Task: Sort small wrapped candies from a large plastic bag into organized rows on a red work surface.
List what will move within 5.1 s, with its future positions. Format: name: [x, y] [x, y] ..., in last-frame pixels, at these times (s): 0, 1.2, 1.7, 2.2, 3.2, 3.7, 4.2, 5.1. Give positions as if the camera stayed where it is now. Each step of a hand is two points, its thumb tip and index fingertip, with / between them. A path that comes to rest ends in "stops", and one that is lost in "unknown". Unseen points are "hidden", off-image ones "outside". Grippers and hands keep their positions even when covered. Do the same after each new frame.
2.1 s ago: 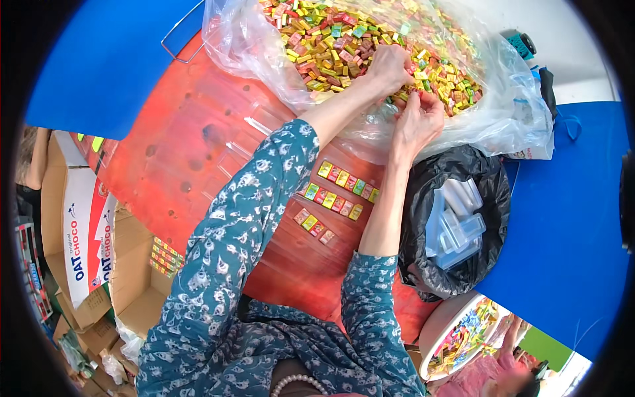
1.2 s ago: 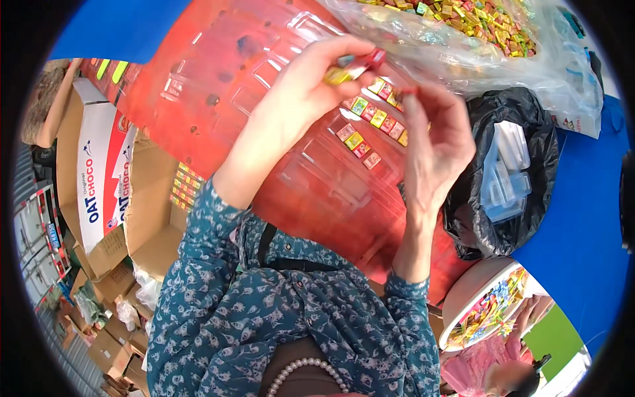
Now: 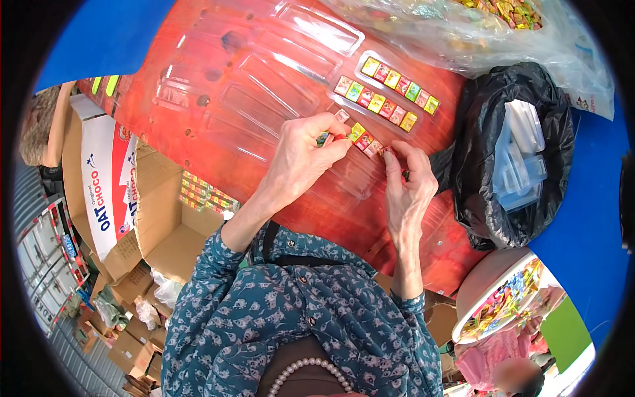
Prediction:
red wrapped candy: [383, 152] [345, 127] stops
yellow wrapped candy: hidden hidden [313, 145] [263, 155] [235, 147] hidden hidden hidden
green wrapped candy: [322, 138] [306, 125] [314, 116] hidden hidden [254, 123] hidden hidden
left hand: [345, 141]/[343, 139] [329, 123]/[330, 120] [342, 114]/[344, 115] [281, 88]/[294, 98] [250, 106]/[258, 102] [281, 120]/[288, 118] [324, 122]/[325, 111] [336, 122]/[337, 110]
right hand: [391, 155]/[396, 147] [361, 129]/[365, 123] [391, 140]/[397, 131] [344, 68]/[343, 49] outside outside [394, 157]/[399, 152] [388, 159]/[391, 154]

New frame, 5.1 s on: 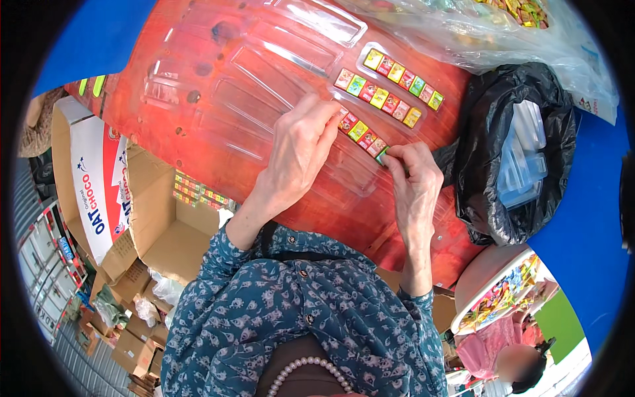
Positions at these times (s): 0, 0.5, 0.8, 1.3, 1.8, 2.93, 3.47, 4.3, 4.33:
green wrapped candy: hidden hidden [412, 175] hidden hidden [328, 107] stops
yellow wrapped candy: hidden hidden hidden hidden [266, 142] [251, 142] [253, 144] hidden hidden
green wrapped candy: hidden hidden hidden hidden [277, 125] [256, 123] hidden hidden hidden
left hand: [337, 118]/[339, 107] [339, 116]/[340, 105] [333, 116]/[333, 104] [324, 117]/[325, 106] [253, 85]/[307, 97] [237, 95]/[281, 95] [257, 105]/[276, 96] [317, 116]/[317, 107] [321, 116]/[319, 107]
right hand: [392, 158]/[395, 153] [397, 160]/[401, 156] [418, 159]/[414, 154] [397, 159]/[396, 149] [338, 114]/[329, 109] [324, 100]/[324, 89] [316, 107]/[316, 95] [398, 149]/[402, 143] [401, 154]/[405, 149]

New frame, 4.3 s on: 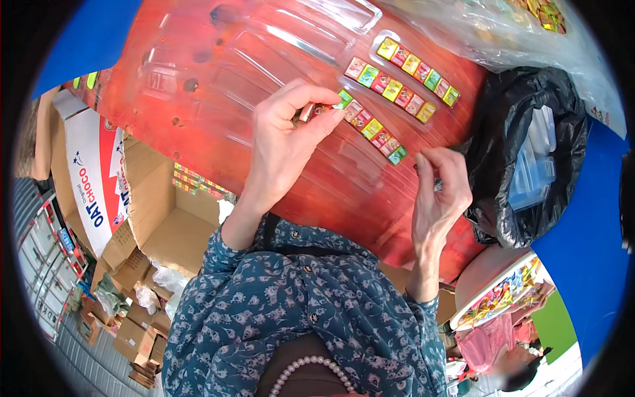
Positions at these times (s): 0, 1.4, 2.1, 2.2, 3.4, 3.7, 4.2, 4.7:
pink wrapped candy: hidden [312, 143] [336, 146] [338, 146] hidden hidden hidden hidden
red wrapped candy: hidden [355, 171] [348, 162] [349, 158] [344, 157] [345, 157] [345, 155] hidden
green wrapped candy: hidden [292, 146] hidden hidden hidden hidden hidden [307, 163]
left hand: [339, 112]/[337, 102] [322, 154]/[322, 138] [327, 149]/[331, 139] [327, 151]/[333, 139] [326, 161]/[335, 143] [328, 160]/[337, 142] [332, 159]/[339, 140] [278, 117]/[334, 135]
right hand: [422, 158]/[427, 153] [362, 172]/[371, 169] [359, 162]/[363, 159] [361, 161]/[363, 155] [348, 171]/[356, 159] [347, 180]/[346, 161] [352, 174]/[351, 158] [337, 178]/[341, 157]

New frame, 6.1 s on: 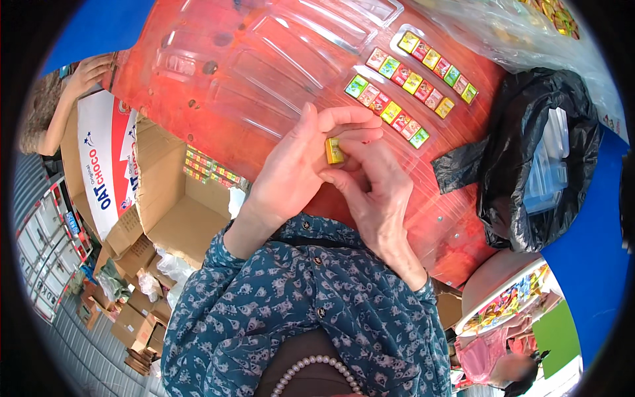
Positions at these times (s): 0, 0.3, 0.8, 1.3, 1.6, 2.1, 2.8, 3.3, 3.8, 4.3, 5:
yellow wrapped candy: [334, 151] [384, 149] [377, 145] stops
green wrapped candy: hidden hidden hidden [423, 162] [413, 158] [397, 157] [379, 172] [388, 153] stops
left hand: [299, 97]/[370, 113] [334, 128]/[363, 121] [356, 133]/[358, 119] [361, 140]/[366, 121] [362, 142]/[370, 125] [362, 151]/[376, 129] [357, 175]/[370, 143] unknown
right hand: [332, 174]/[343, 152] [390, 153]/[391, 147] [387, 144]/[395, 142] [420, 151]/[416, 129] [414, 159]/[418, 142] [402, 161]/[409, 153] [407, 175]/[414, 170] unknown

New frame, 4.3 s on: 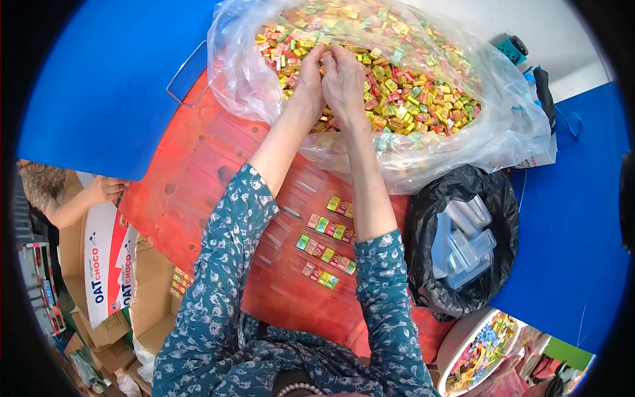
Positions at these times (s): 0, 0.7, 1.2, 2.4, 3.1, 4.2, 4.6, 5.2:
handful of yellow and red candies: hidden [324, 68] [327, 73] [311, 155] [276, 220] [243, 297] [252, 303] [241, 303]
yellow wrapped candy: hidden hidden hidden hidden hidden [291, 290] [265, 297] [254, 295]
left hand: [321, 42]/[339, 52] [322, 47]/[335, 51] [317, 52]/[329, 55] [304, 126]/[332, 129] [265, 195]/[293, 195] [236, 281]/[256, 278] [244, 288]/[260, 286] [231, 290]/[249, 287]
right hand: [332, 53]/[330, 54] [400, 38]/[406, 42] [367, 93]/[378, 85] [410, 106]/[415, 104] [401, 100]/[394, 100] [291, 292]/[296, 289] [268, 297]/[272, 294] [284, 292]/[282, 286]

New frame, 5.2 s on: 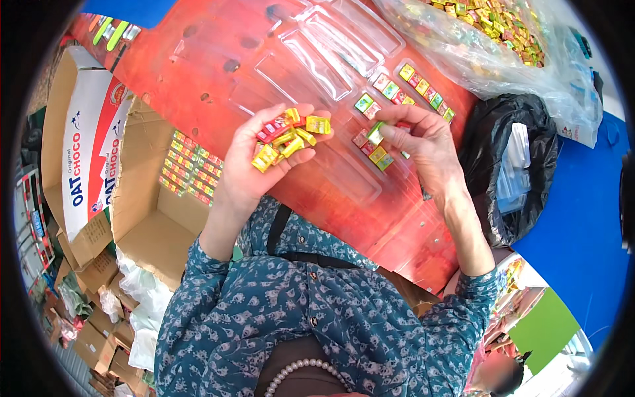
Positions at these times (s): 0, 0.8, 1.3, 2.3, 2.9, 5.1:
handful of yellow and red candies: [282, 139] [287, 146] [280, 142] [298, 142] [282, 140] [320, 169]
yellow wrapped candy: [317, 125] [321, 133] [312, 128] [332, 127] [344, 128] [368, 151]
green wrapped candy: [377, 132] [356, 127] [348, 133] hidden [350, 138] [350, 138]
left hand: [271, 105]/[309, 107] [277, 112]/[312, 116] [269, 110]/[305, 112] [286, 112]/[315, 112] [269, 111]/[302, 112] [328, 139]/[342, 136]
right hand: [381, 129]/[377, 118] [366, 127]/[365, 116] [355, 136]/[355, 125] [339, 132]/[340, 121] [354, 128]/[358, 119] [381, 154]/[367, 133]

